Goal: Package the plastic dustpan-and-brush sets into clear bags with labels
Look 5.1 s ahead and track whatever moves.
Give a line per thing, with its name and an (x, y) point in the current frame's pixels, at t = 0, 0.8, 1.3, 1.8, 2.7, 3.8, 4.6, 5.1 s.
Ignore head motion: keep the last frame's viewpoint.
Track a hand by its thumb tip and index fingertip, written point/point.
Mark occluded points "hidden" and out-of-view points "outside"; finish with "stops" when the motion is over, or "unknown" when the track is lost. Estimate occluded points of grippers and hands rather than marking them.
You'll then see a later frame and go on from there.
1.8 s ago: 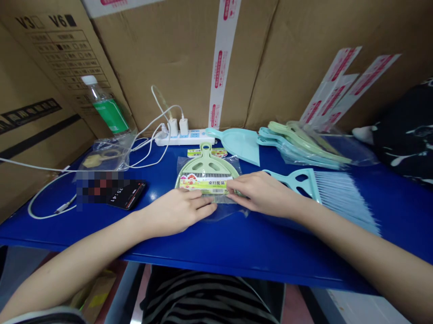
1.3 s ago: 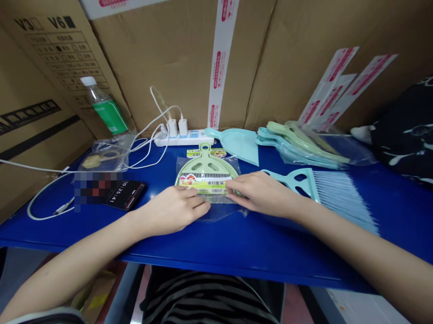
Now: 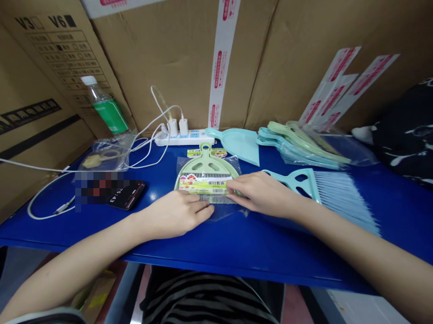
left hand: (205, 212)/(211, 209) (205, 212)/(212, 208) (207, 212)/(214, 209) (206, 214)/(213, 210) (205, 215)/(220, 211) (206, 213)/(218, 209) stops

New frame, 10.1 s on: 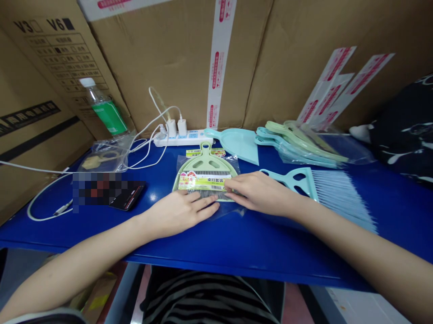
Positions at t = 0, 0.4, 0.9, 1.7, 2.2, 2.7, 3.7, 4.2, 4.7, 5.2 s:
left hand: (201, 209)/(215, 205) (201, 209)/(215, 204) (202, 209)/(213, 204) (202, 212)/(216, 208) (202, 211)/(213, 207) (202, 209)/(211, 205) (200, 208)/(215, 202) (198, 206)/(211, 201) (197, 203)/(207, 200) (203, 210)/(213, 207)

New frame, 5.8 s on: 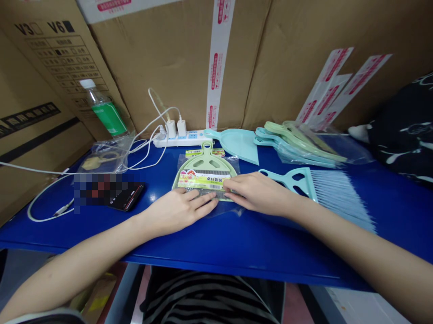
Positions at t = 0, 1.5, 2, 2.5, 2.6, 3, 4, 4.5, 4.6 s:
left hand: (199, 207)/(214, 203) (199, 205)/(208, 201) (199, 205)/(206, 203) (196, 201)/(204, 199) (199, 205)/(206, 202) (197, 203)/(206, 200) (200, 207)/(210, 205) stops

